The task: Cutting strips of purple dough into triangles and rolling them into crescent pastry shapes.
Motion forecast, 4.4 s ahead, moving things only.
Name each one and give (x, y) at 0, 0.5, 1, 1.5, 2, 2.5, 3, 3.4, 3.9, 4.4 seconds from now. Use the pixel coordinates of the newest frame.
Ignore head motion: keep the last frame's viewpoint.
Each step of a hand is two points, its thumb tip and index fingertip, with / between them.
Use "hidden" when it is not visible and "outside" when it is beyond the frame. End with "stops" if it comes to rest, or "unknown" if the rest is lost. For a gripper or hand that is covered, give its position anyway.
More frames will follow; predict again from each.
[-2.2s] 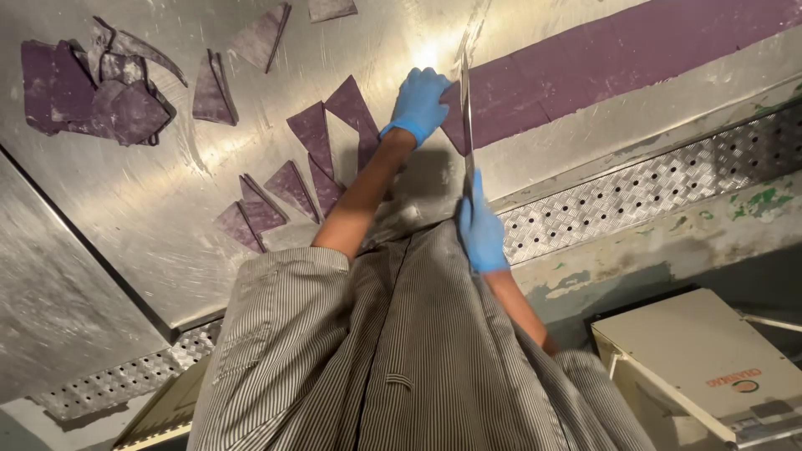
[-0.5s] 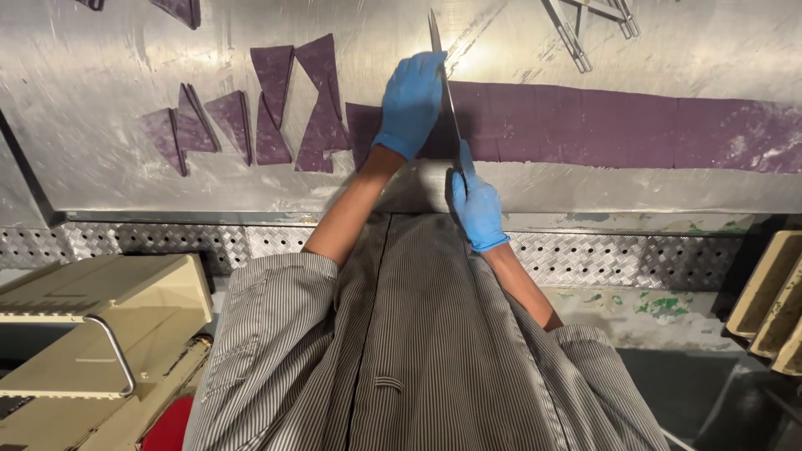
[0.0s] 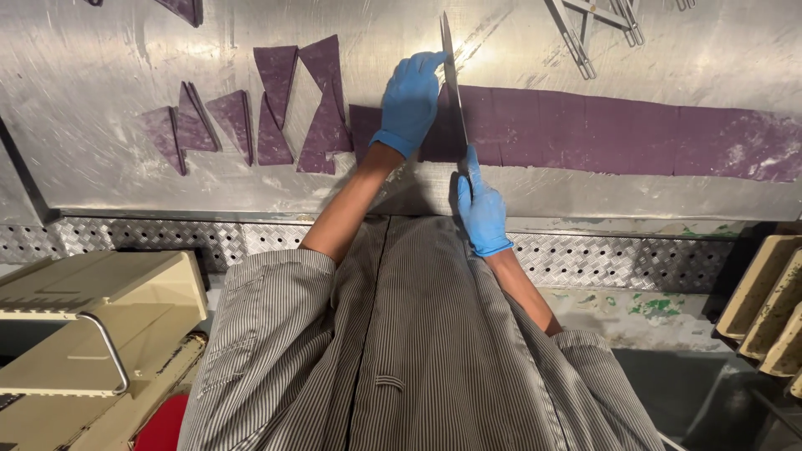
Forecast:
large chef's knife: (456, 100) (462, 119) (463, 115) (452, 160) (482, 178) (446, 147) (441, 131) (442, 147) (446, 143) (476, 84)
purple dough triangle: hidden hidden hidden (434, 132) (381, 168) (317, 26) stops
left hand: (431, 78)/(441, 53) (506, 70)/(521, 22) (472, 60)/(464, 15) (430, 139)/(417, 113) (379, 147)/(362, 97) (377, 110)/(366, 71) (415, 106)/(426, 70) (486, 112)/(498, 61) (510, 143)/(546, 106) (455, 106)/(462, 68)
right hand: (461, 180)/(473, 149) (458, 182)/(472, 150) (457, 173)/(474, 138) (460, 235)/(472, 205) (480, 253)/(500, 225) (430, 218)/(456, 190) (418, 201)/(447, 175) (417, 197)/(447, 172) (416, 200)/(446, 180) (446, 149)/(477, 121)

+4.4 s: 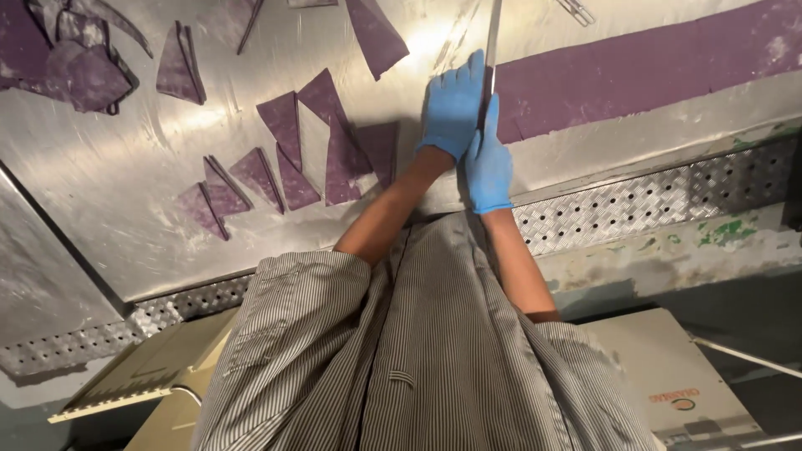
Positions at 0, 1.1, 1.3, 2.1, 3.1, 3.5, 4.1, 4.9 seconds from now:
large chef's knife: (491, 63) (463, 53) (456, 58) (473, 78) (468, 113) (497, 137) (462, 66) (482, 34)
purple dough triangle: (481, 106) (392, 101) stops
purple dough triangle: hidden hidden hidden hidden (443, 90) (445, 105) (448, 110) (435, 62)
left hand: (476, 90)/(474, 51) (454, 131)/(446, 97) (452, 133)/(443, 100) (521, 11)/outside (437, 104)/(428, 90) (436, 111)/(438, 97) (448, 124)/(439, 98) (430, 78)/(416, 41)
right hand: (476, 133)/(501, 98) (491, 139)/(497, 99) (487, 137)/(490, 98) (489, 149)/(495, 112) (495, 180)/(499, 147) (527, 217)/(536, 182) (478, 146)/(490, 105) (486, 120)/(504, 79)

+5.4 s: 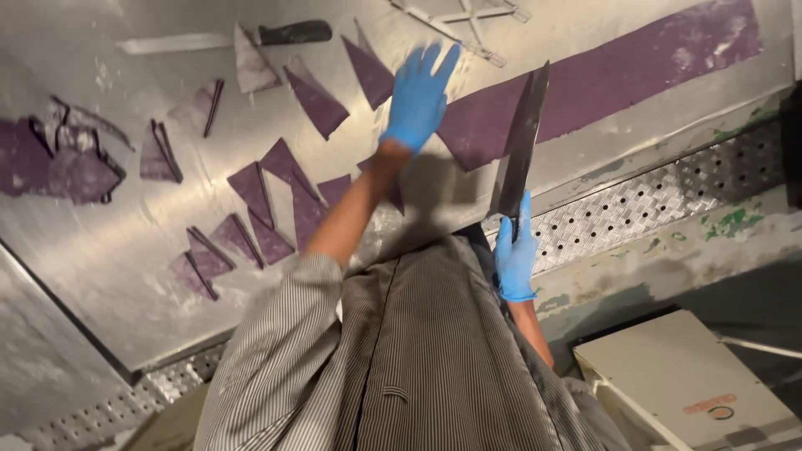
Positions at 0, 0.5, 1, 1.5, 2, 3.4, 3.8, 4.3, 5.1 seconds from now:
large chef's knife: (525, 144) (529, 151) (490, 120) (488, 124) (491, 149) (511, 157) (554, 207) (574, 84) (556, 79)
metal accordion dough cutter: (464, 21) outside outside stops
purple dough triangle: hidden hidden hidden hidden hidden (497, 155) (524, 219) (511, 150) (511, 150)
left hand: (436, 98)/(451, 53) (445, 4)/outside (460, 136)/(460, 111) (465, 119)/(465, 88) (543, 112)/(554, 70) (485, 143)/(488, 125) (512, 220)/(521, 198) (553, 161)/(545, 124) (542, 147)/(540, 125)
right hand: (505, 219)/(529, 192) (515, 221)/(537, 195) (489, 191)/(505, 160) (490, 195)/(505, 161) (489, 195)/(502, 164) (511, 225)/(528, 193) (575, 279)/(585, 248) (600, 155)/(607, 117) (589, 143)/(591, 108)

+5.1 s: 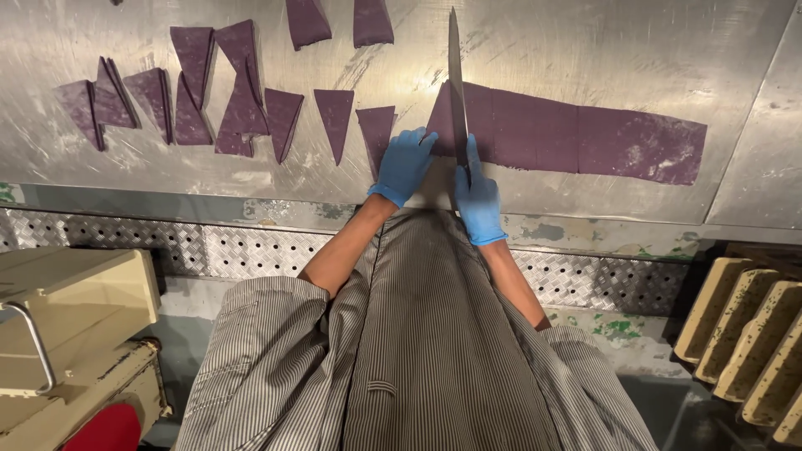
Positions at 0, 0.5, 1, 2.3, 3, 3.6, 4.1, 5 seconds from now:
large chef's knife: (457, 94) (465, 104) (468, 114) (438, 125) (483, 133) (527, 141) (527, 134) (526, 142)
purple dough triangle: hidden hidden hidden (423, 109) (430, 68) (473, 37) stops
left hand: (428, 155)/(434, 134) (479, 99)/(486, 78) (529, 63)/(549, 14) (417, 124)/(407, 98) (423, 71)/(423, 36) (488, 121)/(510, 86) (487, 120)/(517, 82) (593, 143)/(621, 108)
right hand: (460, 169)/(474, 138) (461, 174)/(476, 142) (460, 175)/(478, 143) (447, 192)/(458, 160) (475, 212)/(495, 182) (489, 204)/(520, 186) (492, 199)/(521, 179) (484, 194)/(515, 178)

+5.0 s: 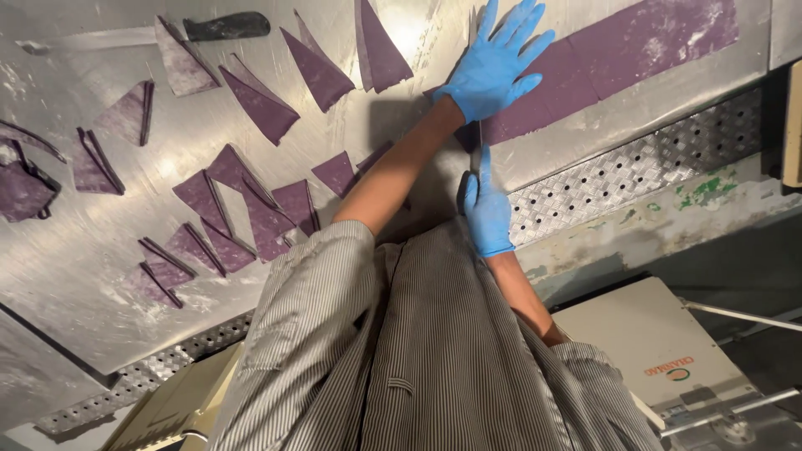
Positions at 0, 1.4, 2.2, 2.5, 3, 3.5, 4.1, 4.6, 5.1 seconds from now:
large chef's knife: (479, 113) (474, 139) (496, 172) (484, 90) (432, 65) (441, 65) (462, 82) (443, 45) (472, 110)
purple dough triangle: hidden (458, 125) (422, 229) (381, 152) stops
left hand: (540, 79)/(550, 29) (441, 107)/(443, 84) (422, 229)/(424, 207) (418, 147)/(397, 117) (437, 128)/(427, 103) (447, 131)/(436, 119) (507, 11)/outside (461, 106)/(434, 80) (454, 105)/(427, 78)
right hand: (469, 178)/(490, 147) (477, 212)/(492, 181) (519, 248)/(529, 213) (521, 161)/(523, 123) (475, 126)/(470, 91) (481, 137)/(479, 98) (488, 145)/(490, 108) (478, 116)/(476, 75) (514, 179)/(513, 143)

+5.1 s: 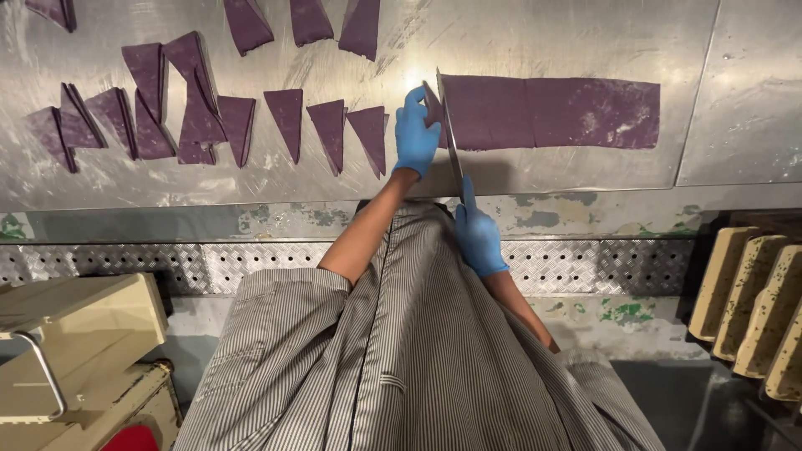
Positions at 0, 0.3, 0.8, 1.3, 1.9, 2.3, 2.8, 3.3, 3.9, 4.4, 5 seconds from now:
large chef's knife: (449, 135) (443, 134) (448, 138) (416, 76) (415, 100) (422, 95) (425, 78) (424, 118) (454, 87) (441, 42) (445, 60)
purple dough triangle: (434, 113) (418, 132) outside outside stops
purple dough triangle: hidden hidden hidden hidden hidden hidden (414, 105) (413, 119) (361, 84) stops
left hand: (435, 125)/(422, 90) (421, 139)/(403, 98) (372, 5)/outside (391, 71)/(395, 56) (452, 66)/(466, 19) (483, 89)/(511, 51) (412, 70)/(421, 40) (400, 106)/(407, 95) (392, 115)/(395, 70) (412, 110)/(421, 83) outside
right hand: (460, 209)/(471, 178) (455, 207)/(466, 174) (440, 211)/(459, 181) (393, 150)/(418, 123) (396, 150)/(420, 123) (398, 153)/(424, 127) (400, 155)/(425, 129) (401, 195)/(422, 170) (453, 167)/(469, 136) (453, 122)/(463, 83) (451, 126)/(460, 91)

